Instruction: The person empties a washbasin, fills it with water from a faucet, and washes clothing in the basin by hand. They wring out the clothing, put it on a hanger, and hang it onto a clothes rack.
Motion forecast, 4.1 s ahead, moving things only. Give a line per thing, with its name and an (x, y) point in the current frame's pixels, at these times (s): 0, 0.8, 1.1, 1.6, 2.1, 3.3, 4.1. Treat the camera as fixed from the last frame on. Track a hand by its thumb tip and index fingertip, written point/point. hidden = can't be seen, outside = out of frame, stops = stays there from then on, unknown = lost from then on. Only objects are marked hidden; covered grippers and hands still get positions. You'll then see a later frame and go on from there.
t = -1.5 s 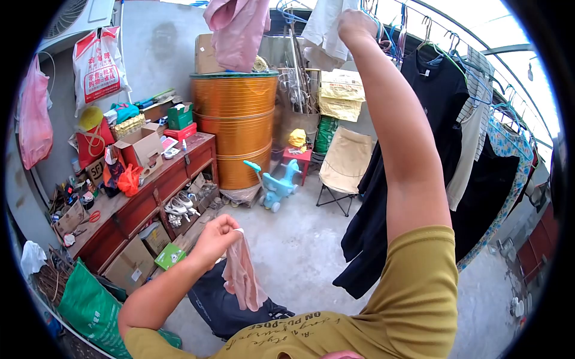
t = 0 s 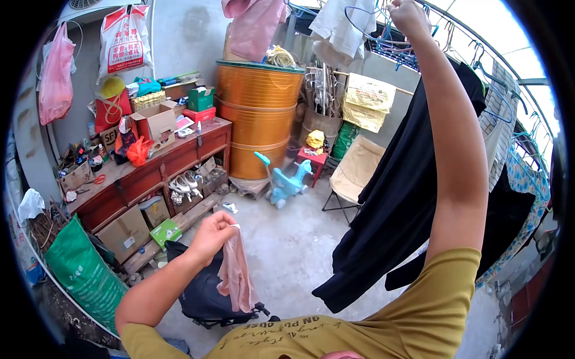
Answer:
pale pink underwear: (235, 272) (169, 216) (158, 212) (184, 204) (185, 188) (206, 177) (238, 200)
white plastic hanger: hidden hidden hidden outside (288, 17) (227, 154) (250, 160)
left hand: (237, 229)/(234, 226) (178, 187)/(177, 185) (169, 183)/(168, 181) (182, 177)/(180, 175) (189, 157)/(187, 155) (191, 117)/(189, 116) (225, 152)/(227, 150)
right hand: (391, 4)/(392, 3) outside (311, 5)/(313, 2) (321, 0)/(323, 0) (286, 11)/(299, 7) (238, 168)/(232, 169) (245, 152)/(244, 162)

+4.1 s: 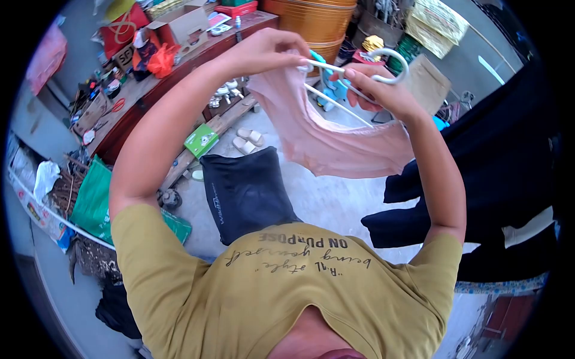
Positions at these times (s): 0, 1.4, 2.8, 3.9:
pale pink underwear: (323, 144) outside hidden hidden
left hand: (303, 62)/(304, 58) (255, 109)/(266, 95) (230, 196)/(234, 192) (219, 229)/(218, 229)

